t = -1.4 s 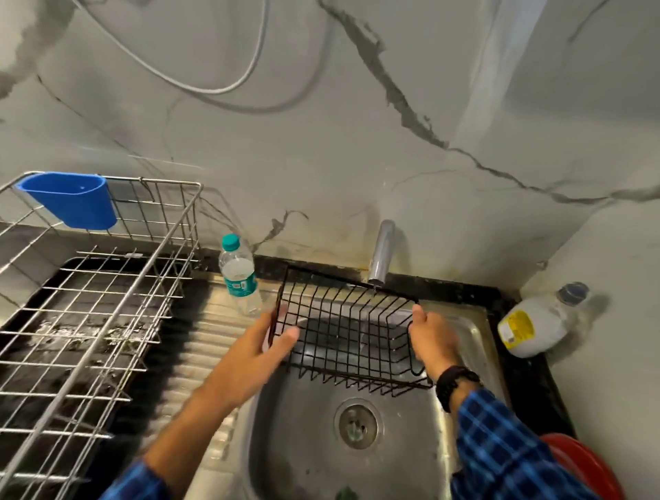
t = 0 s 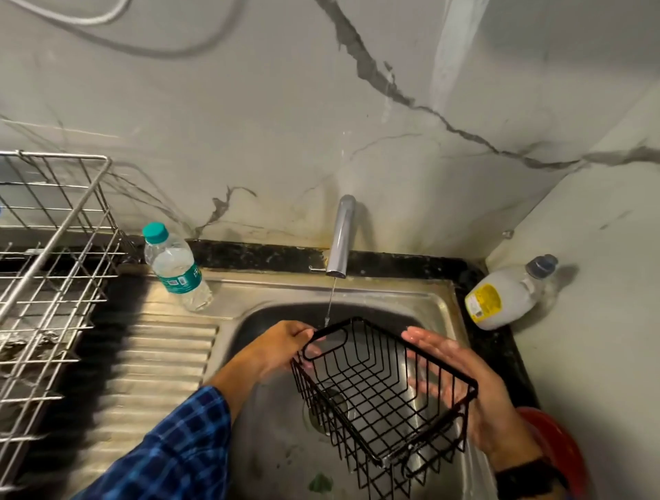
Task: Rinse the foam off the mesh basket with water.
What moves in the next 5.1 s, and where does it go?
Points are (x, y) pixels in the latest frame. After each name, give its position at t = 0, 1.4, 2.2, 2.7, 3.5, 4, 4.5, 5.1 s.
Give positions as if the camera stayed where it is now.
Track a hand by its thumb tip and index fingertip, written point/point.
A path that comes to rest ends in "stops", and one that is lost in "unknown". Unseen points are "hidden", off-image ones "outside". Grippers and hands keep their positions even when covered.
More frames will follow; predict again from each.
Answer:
black wire mesh basket: (379, 404) (382, 335) (382, 337) (407, 328) (362, 343) (338, 354) (351, 337) (338, 325)
left hand: (310, 332)/(320, 341) (316, 305)/(325, 304) (312, 296)/(323, 302) (330, 365)/(340, 358) (366, 336)/(377, 334) (326, 293)/(340, 295) (277, 339)/(282, 334) (294, 353)/(272, 356)
right hand: (448, 341)/(416, 331) (427, 358)/(422, 340) (442, 369)/(431, 332) (456, 355)/(453, 327) (377, 320)/(367, 320) (356, 283)/(347, 305) (406, 292)/(387, 309) (418, 284)/(411, 280)

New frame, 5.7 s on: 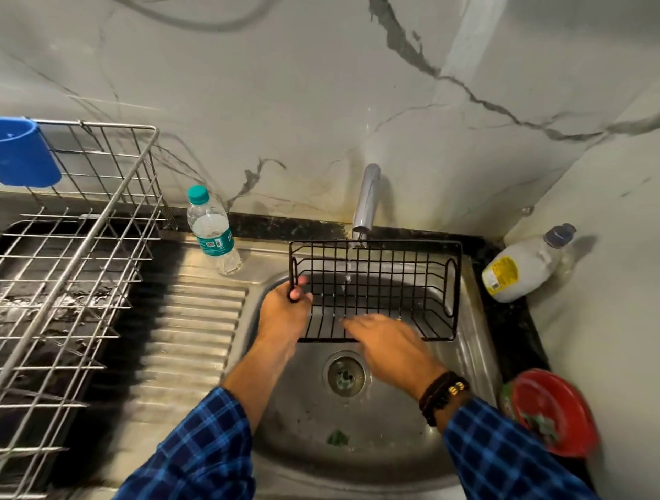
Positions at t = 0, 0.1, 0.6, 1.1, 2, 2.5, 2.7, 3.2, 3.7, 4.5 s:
black wire mesh basket: (375, 290) (385, 289) (396, 284) (407, 290) (367, 284) (352, 288) (350, 305) (357, 323) (353, 320) (382, 392)
left hand: (309, 297)/(312, 293) (318, 301)/(321, 293) (324, 291)/(328, 293) (316, 285)/(331, 279) (291, 295)/(301, 285) (288, 318)/(286, 309) (284, 327)/(283, 321) (279, 318)/(291, 315) (274, 331)/(276, 331) (328, 249)/(331, 244)
right hand: (353, 347)/(340, 315) (360, 341)/(351, 305) (337, 313)/(340, 318) (348, 285)/(342, 278) (330, 296)/(327, 298) (361, 281)/(372, 246) (356, 308)/(369, 275) (396, 301)/(398, 292) (427, 311)/(421, 310) (457, 380)/(445, 386)

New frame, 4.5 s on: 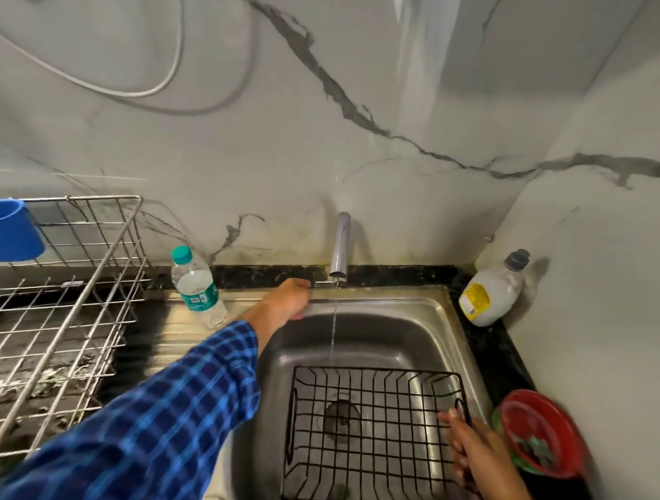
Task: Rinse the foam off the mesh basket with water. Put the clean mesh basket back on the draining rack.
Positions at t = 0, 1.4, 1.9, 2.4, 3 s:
black wire mesh basket: (376, 433) hidden hidden hidden outside

